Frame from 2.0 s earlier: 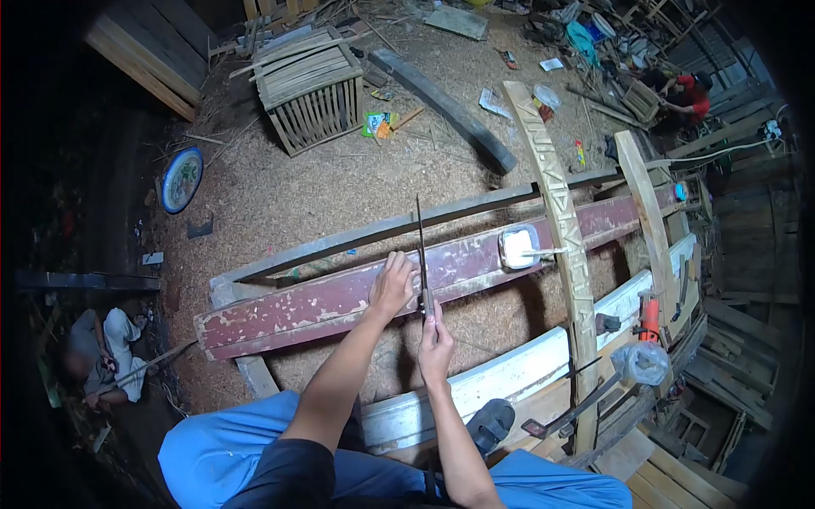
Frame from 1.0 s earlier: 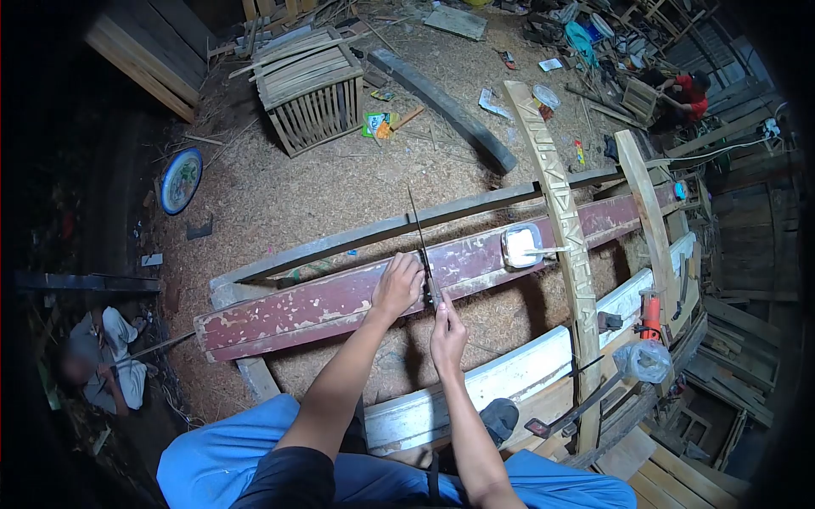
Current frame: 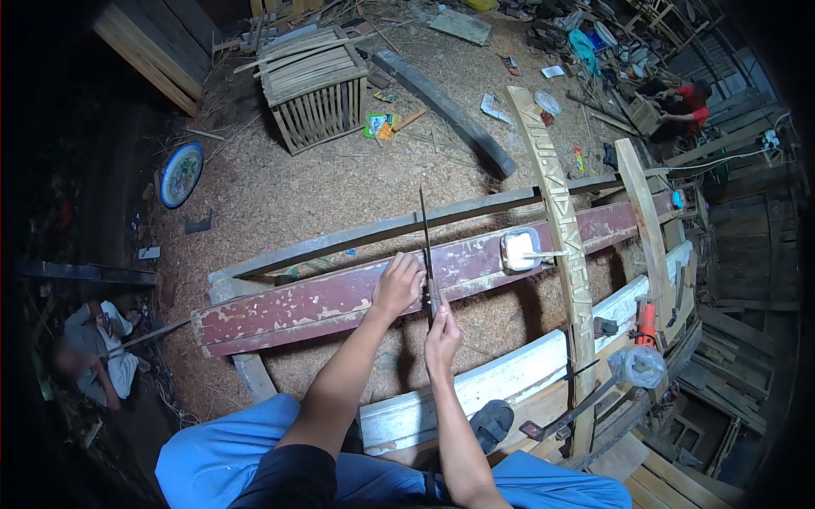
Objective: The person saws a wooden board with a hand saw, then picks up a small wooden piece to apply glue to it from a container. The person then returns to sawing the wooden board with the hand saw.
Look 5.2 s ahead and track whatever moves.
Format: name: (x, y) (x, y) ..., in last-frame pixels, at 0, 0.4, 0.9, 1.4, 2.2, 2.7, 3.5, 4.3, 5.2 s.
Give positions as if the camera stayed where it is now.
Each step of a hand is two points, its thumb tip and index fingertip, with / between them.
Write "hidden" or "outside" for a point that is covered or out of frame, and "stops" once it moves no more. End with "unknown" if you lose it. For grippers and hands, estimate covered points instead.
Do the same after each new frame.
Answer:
hand saw with wooden handle: (429, 263) (442, 290) (433, 277) (432, 283) (433, 261) (431, 269) (435, 265) (438, 311) (431, 259)
right hand: (443, 306)/(443, 294) (456, 337)/(453, 327) (446, 318)/(446, 304) (441, 327)/(444, 312) (449, 302)/(451, 289) (442, 313)/(441, 301) (445, 301)/(446, 289) (445, 352)/(445, 339) (441, 304)/(443, 289)

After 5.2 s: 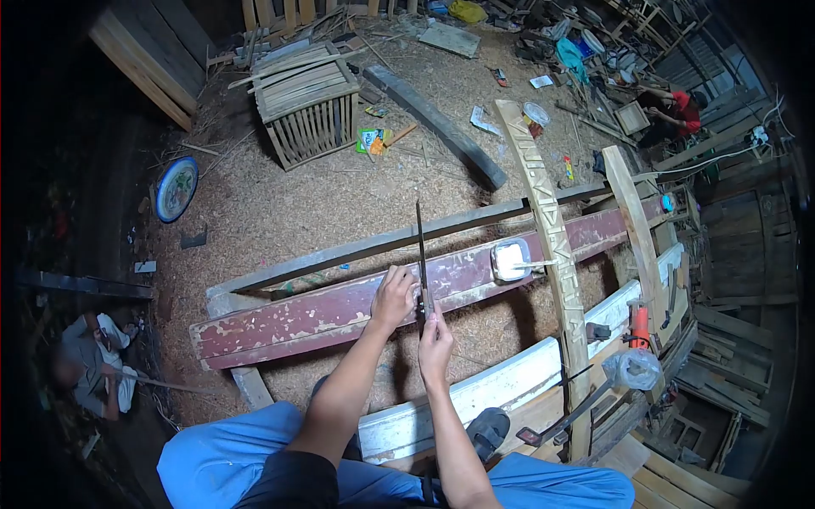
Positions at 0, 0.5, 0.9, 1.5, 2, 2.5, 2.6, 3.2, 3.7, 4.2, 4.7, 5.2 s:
hand saw with wooden handle: (423, 272) (437, 303) (425, 269) (425, 274) (426, 278) (444, 311) (436, 295) (425, 277) (435, 324) (426, 275) (429, 325) (425, 274)
right hand: (434, 315)/(435, 301) (445, 346)/(448, 333) (438, 305)/(439, 294) unknown

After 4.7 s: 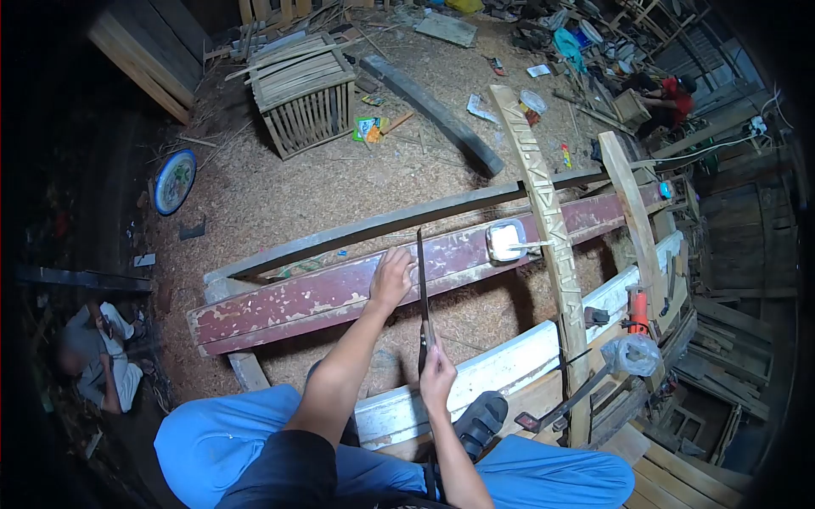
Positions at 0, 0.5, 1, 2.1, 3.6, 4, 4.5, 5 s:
hand saw with wooden handle: (424, 304) (420, 253) (434, 290) (426, 276) (478, 154) (541, 160) (551, 211) (589, 219)
small flat wooden piece: (411, 266) (412, 266) (415, 263) (415, 269) (439, 174) (521, 287) (510, 348) (544, 366)
left hand: (410, 263)/(411, 258) (411, 262)/(410, 257) (411, 262)/(410, 258) (407, 269)/(413, 263) (449, 182)/(450, 156) (506, 292)/(534, 272) (519, 361)/(522, 339) (541, 384)/(558, 359)
right hand: (433, 344)/(437, 328) (431, 288)/(433, 277) (441, 336)/(443, 323) (435, 315)/(437, 303) (504, 246)/(503, 215) (525, 293)/(532, 252) (523, 362)/(536, 324) (546, 370)/(555, 342)

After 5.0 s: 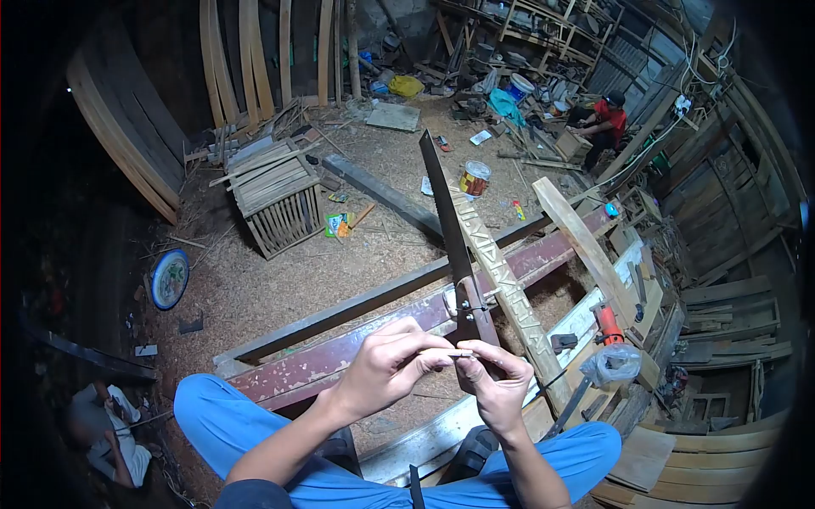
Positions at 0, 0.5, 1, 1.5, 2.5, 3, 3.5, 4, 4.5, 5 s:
hand saw with wooden handle: (458, 258) (421, 282) (418, 292) (456, 271) (463, 268) (444, 266) (445, 267) (447, 272) (444, 272) (424, 287)
small flat wooden piece: (450, 352) (448, 363) (438, 355) (434, 347) (429, 342) (406, 343) (387, 343) (404, 344) (405, 337) (401, 333)
left hand: (445, 360)/(451, 343) (435, 360)/(439, 354) (429, 353)/(429, 356) (427, 342)/(427, 356) (423, 340)/(426, 347) (397, 339)/(404, 345) (388, 353)/(382, 330) (401, 352)/(400, 340) (401, 340)/(396, 339) (395, 334)/(396, 342)
right hand: (458, 358)/(459, 339) (445, 369)/(451, 360) (457, 372)/(457, 364) (447, 365)/(459, 365) (439, 358)/(445, 354) (422, 356)/(427, 353) (424, 352)/(428, 344) (437, 355)/(439, 349) (425, 357)/(435, 356) (428, 344)/(417, 339)

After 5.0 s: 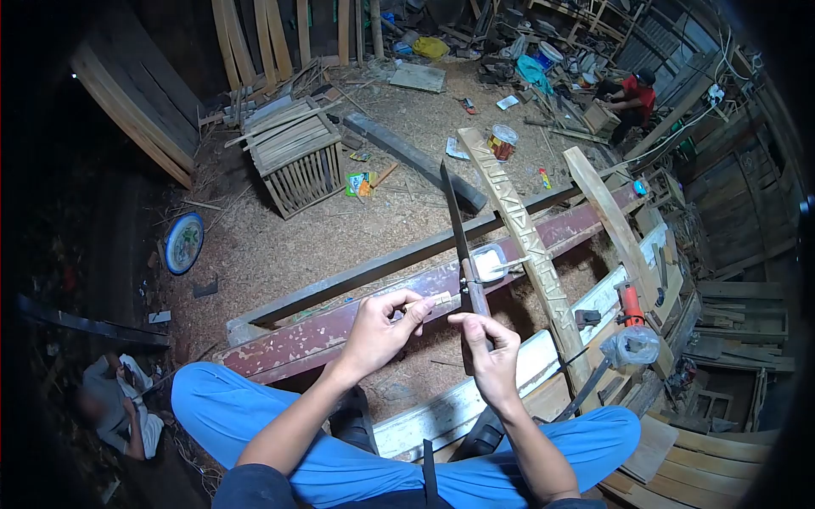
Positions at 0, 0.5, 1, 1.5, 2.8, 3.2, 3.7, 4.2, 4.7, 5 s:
hand saw with wooden handle: (463, 251) (449, 264) (421, 283) (404, 295) (401, 300) (403, 298) (402, 299) (403, 300) (406, 293) (404, 303)
small flat wooden piece: (434, 300) (434, 293) (392, 297) (394, 294) (393, 299) stops
left hand: (429, 302)/(429, 310) (431, 293)/(430, 304) (397, 290)/(390, 290) (393, 295)/(392, 291) stops
right hand: (466, 315)/(453, 309) (464, 319)/(449, 303) (420, 315)/(427, 302) (410, 335)/(420, 319) (407, 336)/(412, 323) (411, 336)/(415, 324) (412, 335)/(417, 323) (409, 338)/(414, 326) (417, 333)/(422, 320) (416, 339)/(421, 327)

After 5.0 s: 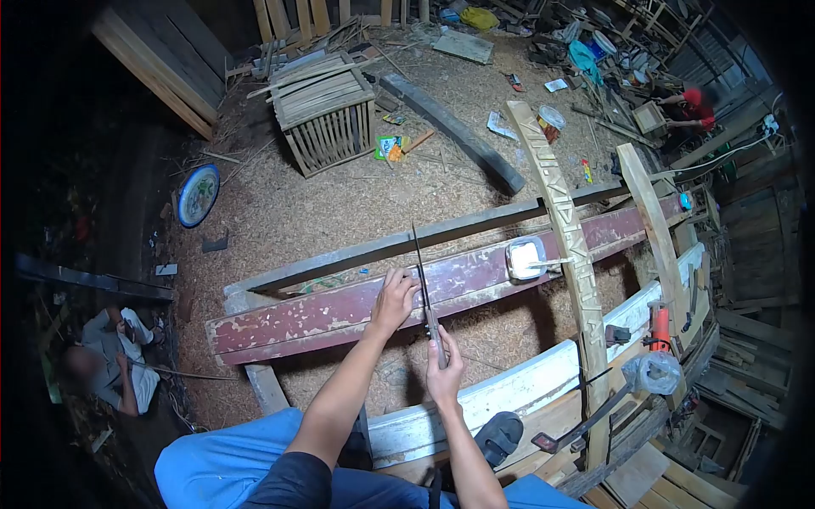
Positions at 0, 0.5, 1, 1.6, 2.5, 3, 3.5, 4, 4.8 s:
hand saw with wooden handle: (424, 294) (423, 293) (420, 285) (421, 284) (427, 289) (429, 288) (424, 269) stops
small flat wooden piece: (415, 288) (415, 290) (411, 277) (411, 275) (412, 270) stops
left hand: (416, 284)/(414, 281) (415, 287)/(416, 283) (411, 274)/(410, 271) (408, 273)/(408, 266) (411, 267)/(411, 264) (413, 265)/(410, 257) (415, 267)/(414, 262) stops
right hand: (432, 339)/(440, 324) (427, 332)/(435, 317) (427, 325)/(433, 310) (429, 320)/(434, 306) (443, 330)/(447, 319) (445, 328)/(449, 315) (437, 304)/(443, 292) stops

